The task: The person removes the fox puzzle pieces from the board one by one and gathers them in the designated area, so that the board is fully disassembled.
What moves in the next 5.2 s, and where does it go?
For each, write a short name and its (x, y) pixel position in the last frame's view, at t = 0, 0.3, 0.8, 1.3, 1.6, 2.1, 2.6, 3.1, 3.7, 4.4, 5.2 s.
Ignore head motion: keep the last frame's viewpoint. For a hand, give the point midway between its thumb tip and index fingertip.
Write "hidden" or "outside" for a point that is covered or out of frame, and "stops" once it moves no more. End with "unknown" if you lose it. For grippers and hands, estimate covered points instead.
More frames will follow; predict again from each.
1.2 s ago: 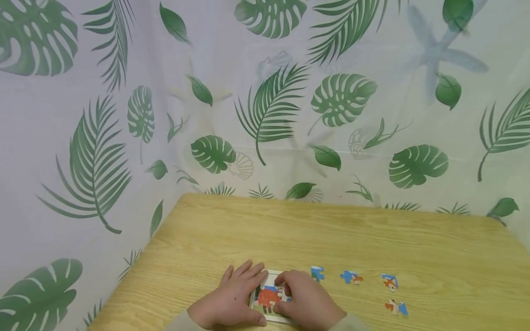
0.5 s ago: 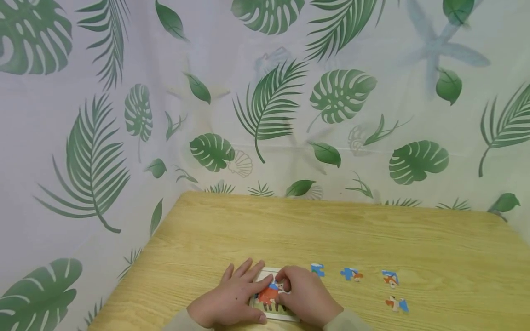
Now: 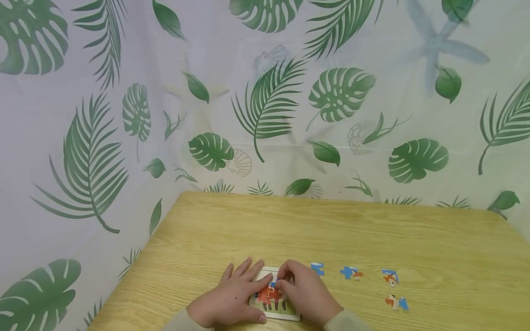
red, blue and white puzzle piece: (275, 290) (276, 288) (307, 293) (332, 298) (345, 297) (357, 298) (358, 300) (359, 299) (359, 300) (358, 301) hidden
right hand: (283, 272) (286, 268) (313, 270) (335, 275) (346, 275) (355, 275) (356, 277) (356, 278) (356, 278) (347, 275) (317, 276)

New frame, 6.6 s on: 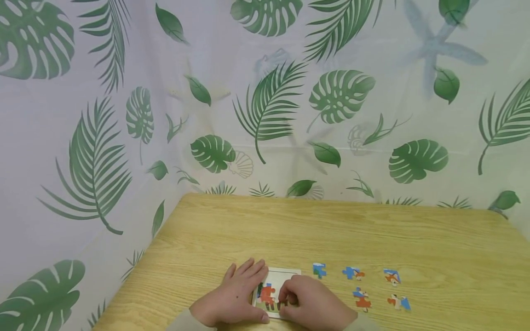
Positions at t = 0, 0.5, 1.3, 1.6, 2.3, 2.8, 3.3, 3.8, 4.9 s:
red puzzle piece with dark green edge: (266, 291) (266, 291) (264, 291) (264, 291) (265, 289) (276, 276) (300, 279) (317, 288) (323, 293)
right hand: (286, 295) (285, 292) (273, 279) (274, 278) (273, 278) (284, 262) (308, 265) (323, 272) (329, 278)

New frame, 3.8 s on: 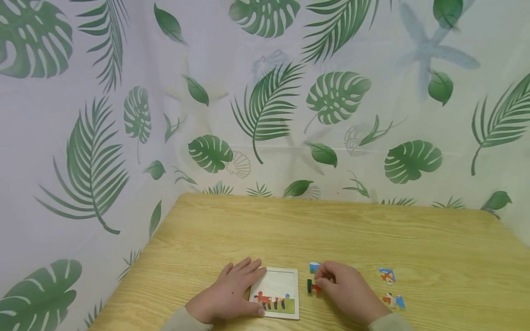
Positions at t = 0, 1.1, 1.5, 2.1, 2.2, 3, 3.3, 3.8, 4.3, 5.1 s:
red puzzle piece with dark green edge: (314, 287) (319, 292) (322, 294) (321, 295) stops
right hand: (320, 271) (325, 277) (327, 279) (326, 280) (327, 280) (325, 281) (326, 280) (325, 277) (324, 275) (320, 272)

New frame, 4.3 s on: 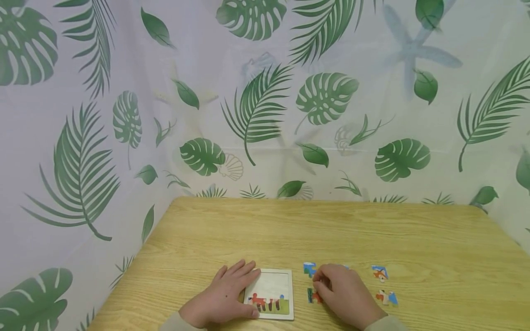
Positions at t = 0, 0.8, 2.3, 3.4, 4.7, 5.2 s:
right hand: (317, 274) (313, 272) (289, 289) (287, 294) (289, 289) (288, 287)

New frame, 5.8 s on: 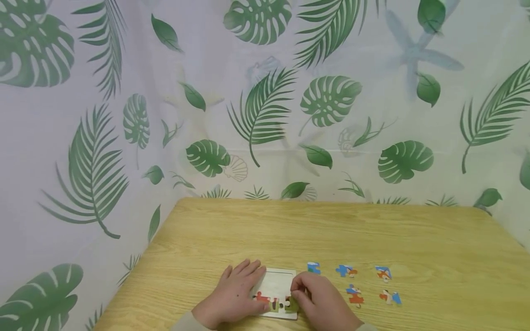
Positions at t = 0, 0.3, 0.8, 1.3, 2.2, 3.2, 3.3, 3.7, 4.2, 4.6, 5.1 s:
light green corner puzzle piece: (291, 304) (294, 303) (302, 304) (311, 305) (345, 305) (379, 311) (382, 311) (397, 314) (403, 317) stops
right hand: (296, 281) (299, 281) (305, 281) (314, 282) (345, 282) (375, 287) (378, 287) (391, 288) (395, 292) (395, 295) (395, 297)

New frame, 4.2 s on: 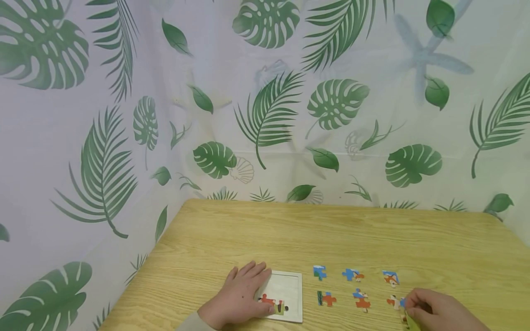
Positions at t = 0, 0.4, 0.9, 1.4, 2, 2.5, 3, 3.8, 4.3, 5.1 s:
right hand: (403, 297) (403, 301) (402, 303) (402, 302) (400, 295) (386, 290) (353, 288) (313, 284) (293, 286) (288, 296)

